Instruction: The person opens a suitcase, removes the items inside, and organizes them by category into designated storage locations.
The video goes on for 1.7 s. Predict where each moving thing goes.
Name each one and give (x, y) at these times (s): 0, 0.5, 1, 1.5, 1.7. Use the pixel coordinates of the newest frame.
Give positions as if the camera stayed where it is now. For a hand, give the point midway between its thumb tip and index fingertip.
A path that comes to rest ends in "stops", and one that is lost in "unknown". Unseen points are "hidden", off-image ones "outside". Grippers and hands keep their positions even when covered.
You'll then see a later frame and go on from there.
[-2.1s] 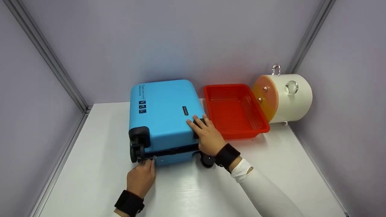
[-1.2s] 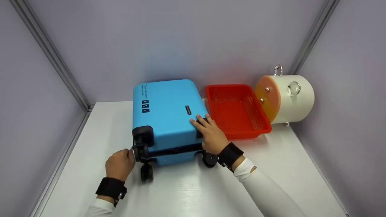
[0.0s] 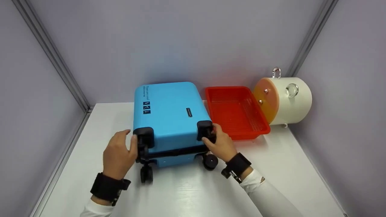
blue hard-shell suitcase: (172, 122) (172, 123) (167, 119) (157, 115) (153, 119)
left hand: (135, 133) (162, 141) (162, 138) (142, 133) (129, 133)
right hand: (208, 130) (208, 134) (194, 127) (194, 132) (194, 138)

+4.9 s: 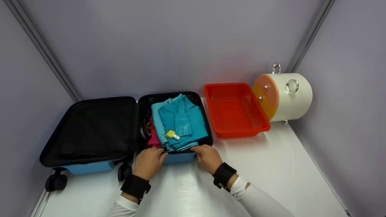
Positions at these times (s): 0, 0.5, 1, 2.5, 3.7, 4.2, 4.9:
red plastic basket: (236, 110) (236, 110) (237, 110) (247, 140) (249, 145) stops
left hand: (166, 152) (167, 151) (166, 151) (165, 152) (166, 151) (167, 133) (167, 114)
right hand: (194, 149) (207, 129) (214, 128) (217, 153) (214, 150) (209, 129) (197, 122)

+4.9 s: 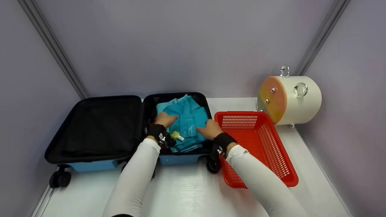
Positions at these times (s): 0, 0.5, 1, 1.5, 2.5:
dark teal folded shirt: (188, 121) (187, 120) (187, 120) (188, 119) (187, 108)
left hand: (172, 114) (174, 116) (173, 117) (175, 113) (179, 92)
right hand: (202, 124) (199, 125) (201, 125) (203, 126) (203, 114)

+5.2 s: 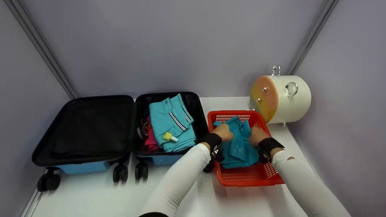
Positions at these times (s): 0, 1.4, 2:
dark teal folded shirt: (239, 143) (237, 151) (235, 153)
left hand: (227, 134) (229, 139) (187, 118)
right hand: (251, 136) (229, 152) (221, 128)

